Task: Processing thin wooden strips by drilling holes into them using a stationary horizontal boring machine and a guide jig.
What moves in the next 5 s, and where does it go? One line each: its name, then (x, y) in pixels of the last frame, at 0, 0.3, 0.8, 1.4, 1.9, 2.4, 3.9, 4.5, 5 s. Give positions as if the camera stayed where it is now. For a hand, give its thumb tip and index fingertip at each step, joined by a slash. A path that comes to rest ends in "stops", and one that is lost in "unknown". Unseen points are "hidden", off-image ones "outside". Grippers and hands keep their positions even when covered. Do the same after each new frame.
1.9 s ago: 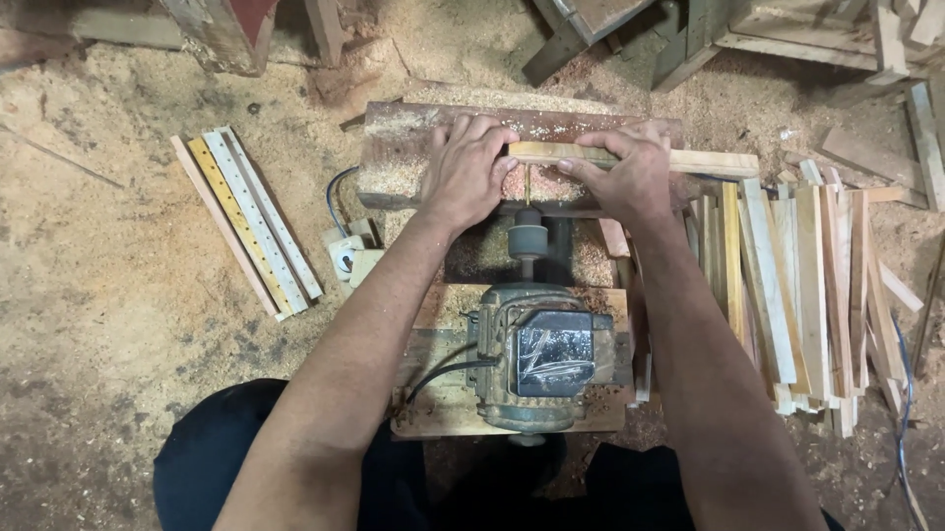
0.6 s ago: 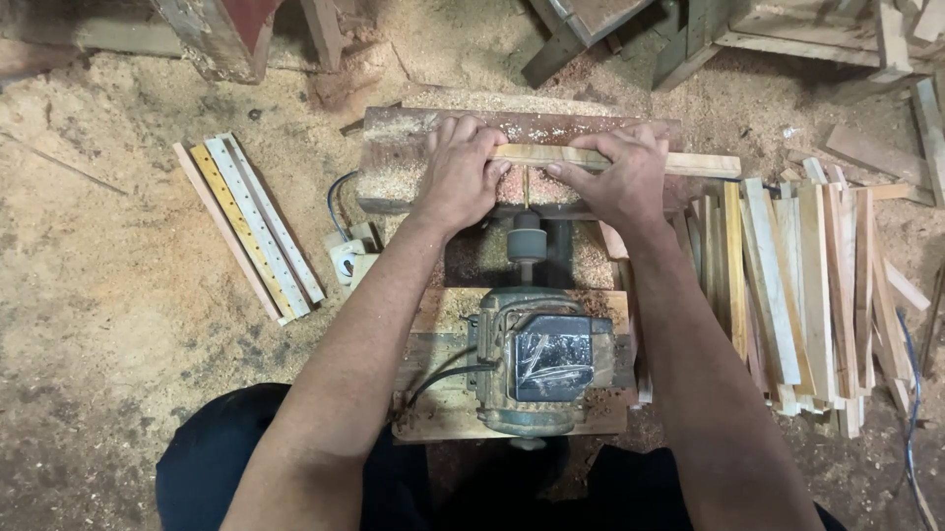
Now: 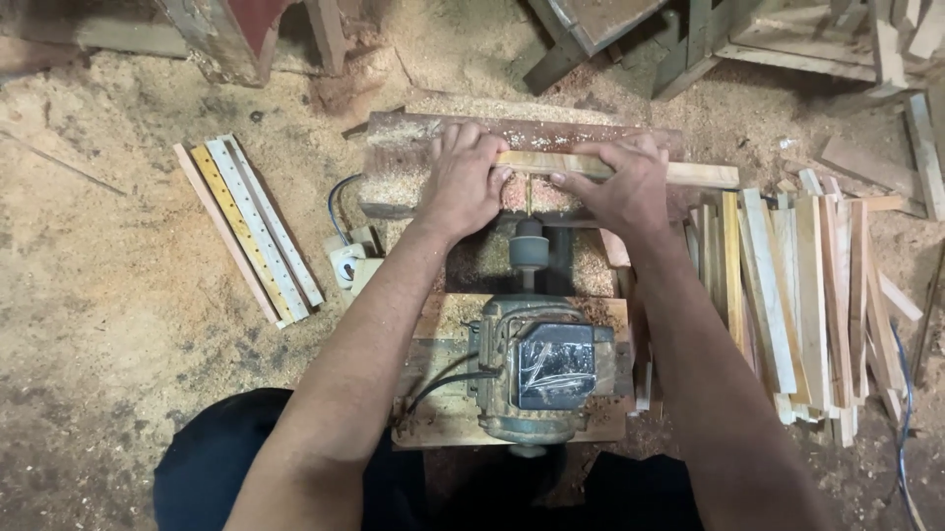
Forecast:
pale wooden strip with drilled holes: (614, 168) (598, 167) (597, 170) (574, 164) (574, 167) (572, 170) (538, 162) (534, 169) (514, 161)

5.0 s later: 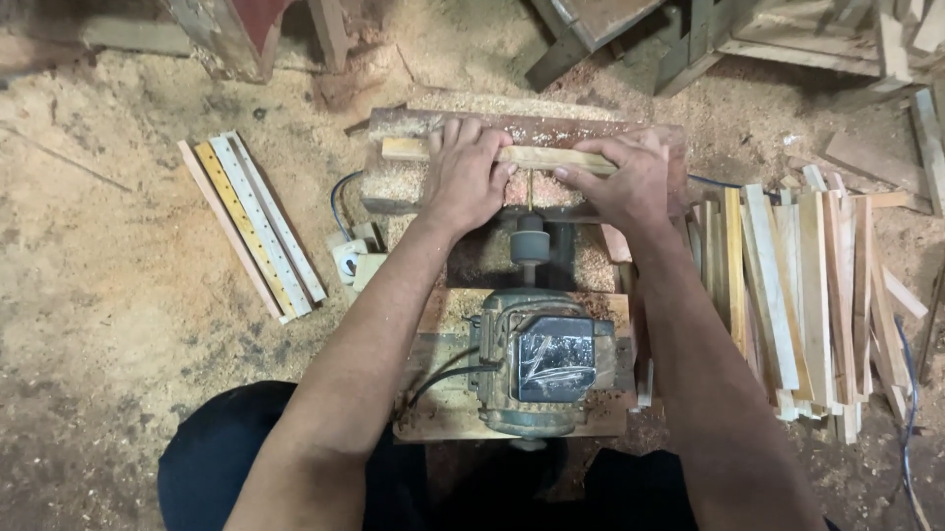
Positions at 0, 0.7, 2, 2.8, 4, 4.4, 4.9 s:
pale wooden strip with drilled holes: (514, 155) (510, 155) (486, 156) (465, 152) (443, 150) (443, 151) (436, 151)

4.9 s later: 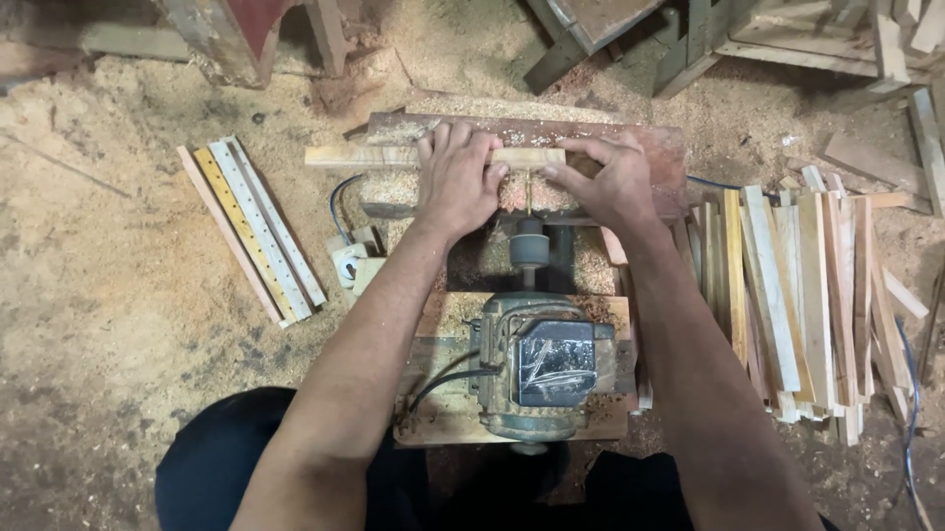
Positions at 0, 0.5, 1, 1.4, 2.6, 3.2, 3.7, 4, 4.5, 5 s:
pale wooden strip with drilled holes: (436, 156) (420, 154) (420, 160) (424, 155) (635, 166) (636, 166) (637, 169) (635, 169) (618, 167) (620, 169)
left hand: (505, 169)/(498, 153) (511, 172)/(505, 152) (510, 177)/(504, 161) (504, 170)/(500, 146) (513, 175)/(517, 157) (516, 176)/(518, 162) (515, 179)/(517, 164) (514, 177)/(517, 162) (512, 173)/(506, 166) (512, 176)/(504, 170)
right hand: (553, 179)/(565, 153) (548, 177)/(552, 153) (548, 180)/(550, 159) (564, 173)/(566, 150) (554, 176)/(575, 158) (556, 177)/(577, 161) (554, 179)/(572, 160) (557, 177)/(576, 159) stops

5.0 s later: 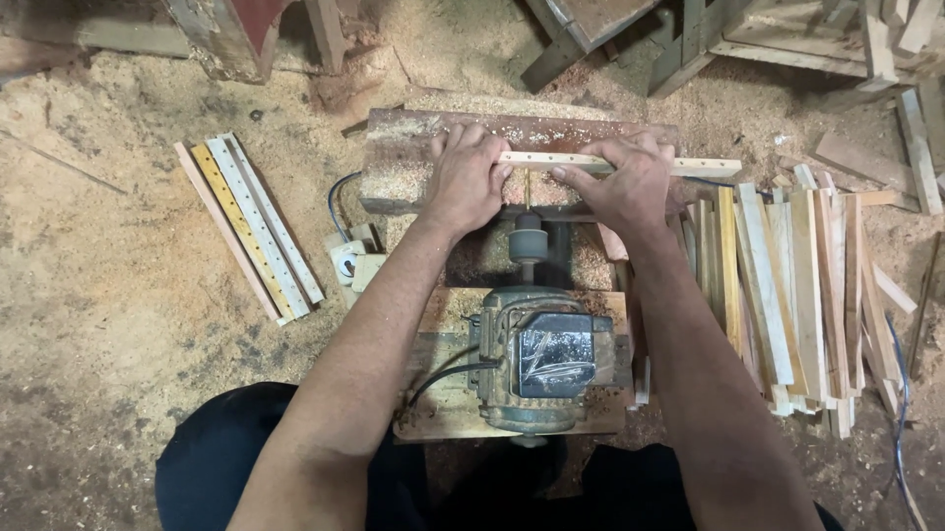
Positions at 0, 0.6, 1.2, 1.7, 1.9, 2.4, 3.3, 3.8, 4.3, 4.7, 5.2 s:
pale wooden strip with drilled holes: (617, 164) (605, 158) (595, 163) (584, 157) (572, 158) (574, 161) (554, 159) (552, 163) (533, 157) (530, 159) (511, 153)

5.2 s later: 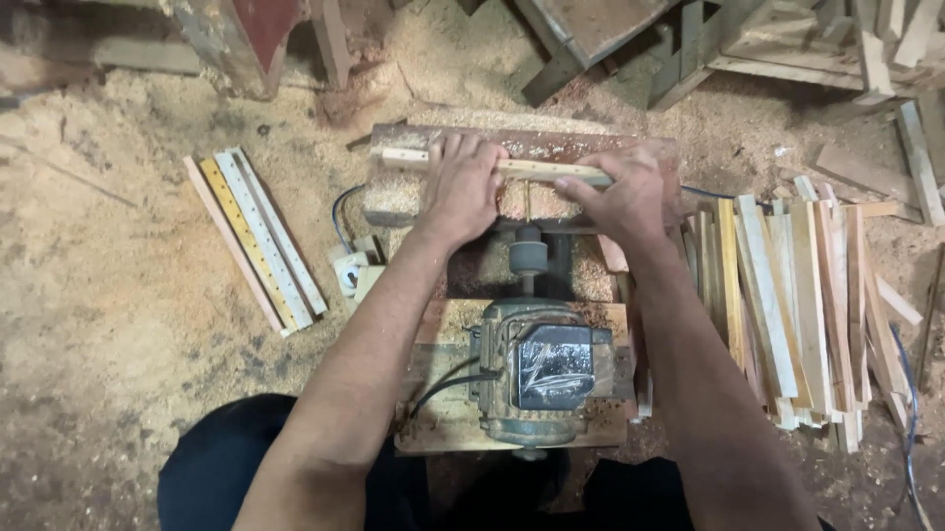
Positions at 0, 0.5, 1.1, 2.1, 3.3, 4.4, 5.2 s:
pale wooden strip with drilled holes: (511, 168) (505, 173) (485, 168) (465, 165) (443, 164) (420, 164) (420, 166)
right hand: (565, 190)/(580, 169) (562, 190)/(576, 168) (557, 188)/(567, 170) (548, 186)/(557, 168) (551, 186)/(557, 170) (545, 186)/(547, 172) (545, 190)/(547, 176)

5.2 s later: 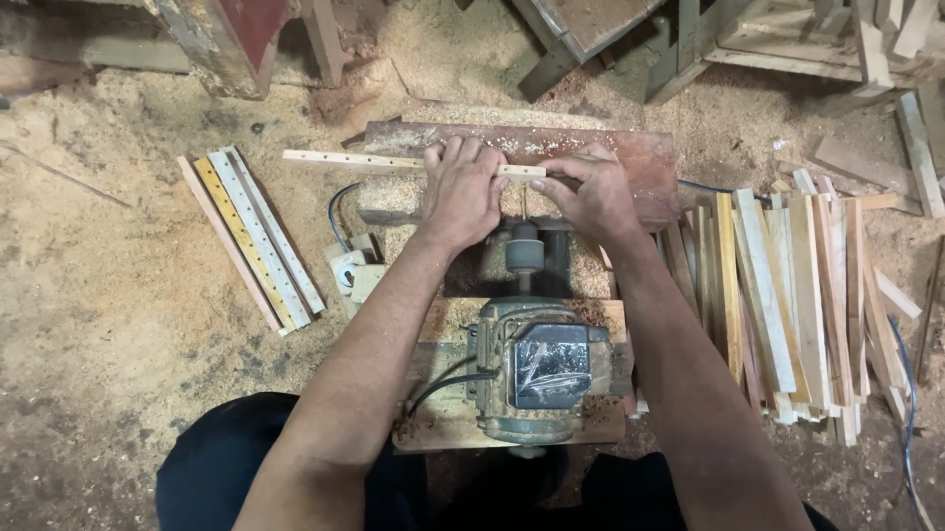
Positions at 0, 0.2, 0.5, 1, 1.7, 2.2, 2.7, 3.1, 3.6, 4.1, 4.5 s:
pale wooden strip with drilled holes: (415, 164) (421, 158) (402, 190) (280, 220) (239, 248) stops
yellow wooden strip: (728, 277) (728, 277) (728, 277) (728, 277) (728, 277) (728, 277) (728, 277) (728, 277) (723, 286) (814, 256) (685, 203)
left hand: (507, 184)/(499, 178) (479, 178)/(464, 162) (387, 220)/(389, 209) (261, 232)/(262, 231) (236, 282)/(236, 274) (235, 189)/(255, 192) (588, 239)/(590, 211) (771, 346)/(746, 321) (785, 392)/(760, 378) (827, 382)/(790, 347) (591, 234)/(592, 203)
right hand: (541, 187)/(543, 173) (537, 180)/(538, 162) (526, 180)/(520, 154) (264, 312)/(278, 303) (253, 304)/(242, 290) (260, 244)/(263, 245) (585, 273)/(585, 209) (735, 301)/(743, 282) (728, 339)/(743, 335) (802, 316)/(796, 318) (676, 205)/(669, 220)

